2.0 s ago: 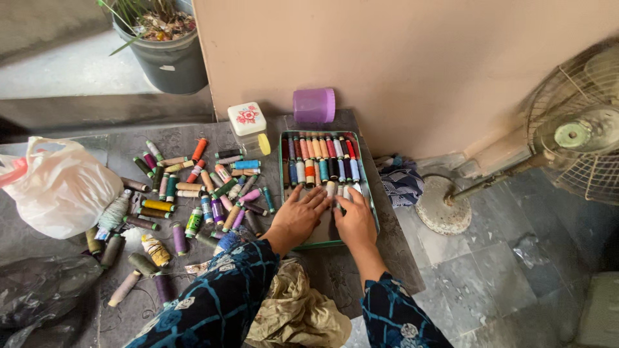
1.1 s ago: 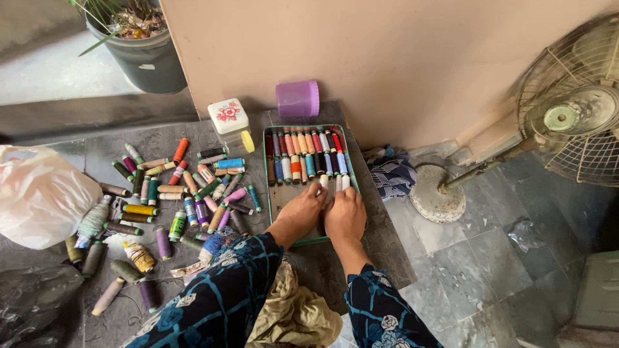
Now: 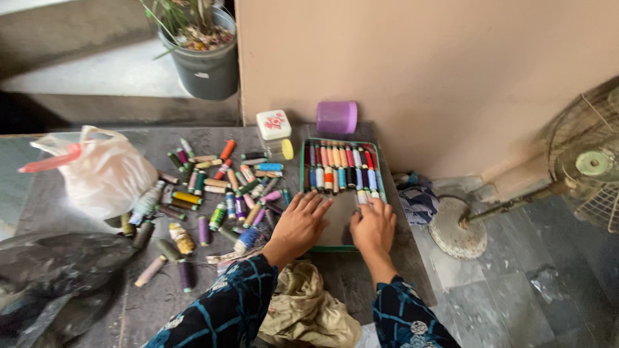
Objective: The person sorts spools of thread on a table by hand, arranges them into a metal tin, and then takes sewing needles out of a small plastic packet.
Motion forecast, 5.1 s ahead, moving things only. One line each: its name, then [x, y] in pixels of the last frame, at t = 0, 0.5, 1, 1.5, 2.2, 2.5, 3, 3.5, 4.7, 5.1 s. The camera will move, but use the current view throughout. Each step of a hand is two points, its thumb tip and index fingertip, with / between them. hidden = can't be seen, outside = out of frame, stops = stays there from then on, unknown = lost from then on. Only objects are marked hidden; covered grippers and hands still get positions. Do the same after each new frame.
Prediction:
small clear plastic packet: [222, 261] [231, 261] [240, 261] [248, 260] [234, 227] [234, 233] [235, 219] [236, 209] [233, 220] [239, 217]
left hand: [324, 221]/[328, 198] [249, 228]/[250, 200] [208, 262]/[206, 257] [214, 272]/[217, 268] [202, 210]/[210, 196] [202, 218]/[207, 194] [211, 207]/[217, 209] [220, 221]/[224, 219] [202, 218]/[198, 221] [203, 226]/[199, 227]
right hand: [356, 214]/[361, 206] [328, 207]/[328, 199] [208, 292]/[220, 282] [254, 280]/[247, 272] [259, 219]/[252, 223] [233, 233]/[242, 217] [208, 222]/[216, 214] [220, 217]/[228, 215] [222, 220]/[227, 221] [232, 231]/[248, 220]

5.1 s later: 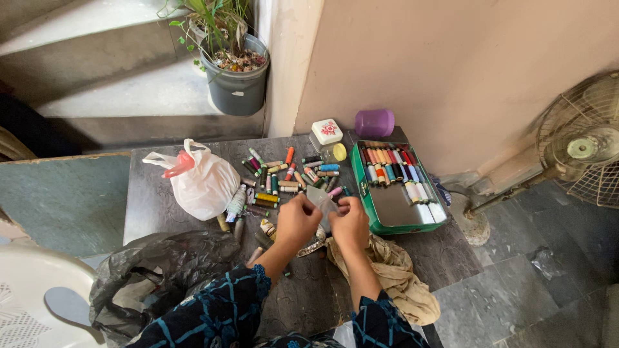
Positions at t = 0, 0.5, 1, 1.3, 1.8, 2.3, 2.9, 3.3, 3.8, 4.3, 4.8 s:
small clear plastic packet: [322, 206] [333, 201] [335, 205] [338, 206] [340, 205] [339, 205] [338, 206] [336, 206] [331, 205] [329, 205] [313, 191]
left hand: [318, 209]/[312, 211] [298, 191]/[302, 195] [305, 188]/[310, 184] [314, 186]/[317, 185] [316, 182]/[314, 189] [319, 188]/[321, 189] [326, 197]/[321, 196] [324, 208]/[324, 204] [317, 206]/[317, 202] [314, 206]/[315, 201] [302, 190]/[301, 188]
right hand: [332, 214]/[341, 204] [334, 210]/[338, 200] [333, 217]/[336, 201] [334, 218]/[337, 202] [336, 213]/[334, 204] [340, 215]/[335, 207] [343, 217]/[336, 209] [335, 218]/[333, 215] [332, 221]/[328, 220] [327, 224]/[326, 225] [327, 226]/[322, 227]

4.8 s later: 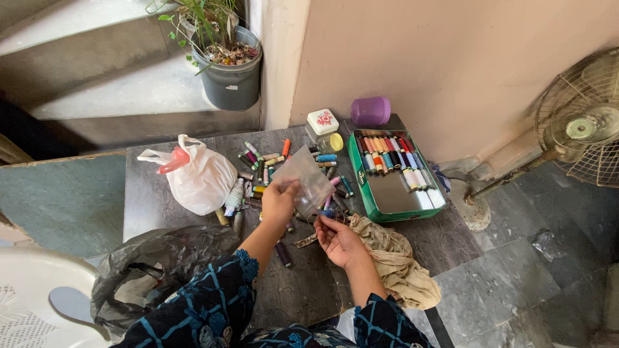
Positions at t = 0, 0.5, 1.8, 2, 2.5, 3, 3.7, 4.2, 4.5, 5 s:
small clear plastic packet: [304, 182] [286, 185] [295, 240] [295, 240] [295, 240] [295, 240] [282, 232] [267, 226] [275, 224] [275, 218]
sewing needles: [322, 227] [347, 216] [310, 197] [305, 199] [310, 201] [285, 212] hidden hidden hidden [315, 227]
left hand: [298, 182]/[298, 181] [280, 188]/[282, 186] [296, 196]/[315, 196] [297, 194]/[310, 195] [297, 194]/[308, 193] [278, 198]/[288, 193] [274, 228]/[282, 226] [260, 224]/[267, 222] [261, 223]/[268, 220] [305, 213]/[317, 210]
right hand: [325, 218]/[320, 219] [349, 204]/[346, 206] [336, 189]/[318, 184] [319, 195]/[308, 191] [330, 199]/[321, 191] [333, 205]/[327, 193] [344, 244]/[337, 230] [330, 261]/[328, 247] [346, 244]/[354, 223] [337, 224]/[336, 215]

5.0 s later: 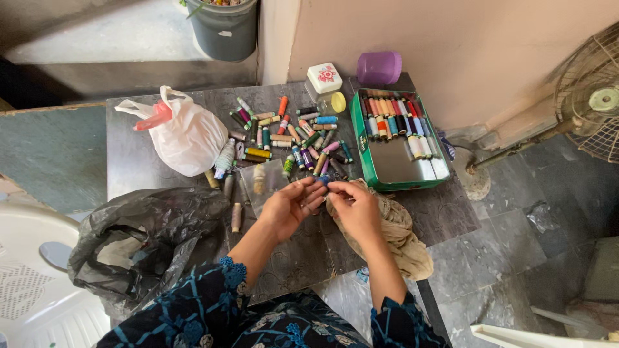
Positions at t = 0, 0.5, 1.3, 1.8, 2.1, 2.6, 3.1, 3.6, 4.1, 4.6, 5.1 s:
sewing needles: [309, 198] [323, 203] [325, 190] [325, 189] [326, 191] [327, 195] [325, 195] [325, 193] [325, 192] [319, 190] [324, 189]
left hand: [298, 183]/[311, 180] [315, 180]/[336, 178] [317, 174]/[329, 167] [317, 175]/[330, 167] [319, 177]/[331, 169] [324, 180]/[338, 179] [317, 177]/[331, 174] [316, 175]/[331, 172] [317, 175]/[332, 171] [314, 173]/[328, 170] [308, 172]/[322, 165]
right hand: [332, 196]/[331, 186] [340, 179]/[340, 172] [330, 186]/[333, 185] [329, 187]/[330, 192] [335, 181]/[333, 177] [339, 186]/[335, 180] [339, 187]/[334, 182] [336, 186]/[329, 179] [331, 189]/[337, 193] [321, 192]/[328, 194] [332, 186]/[329, 190]

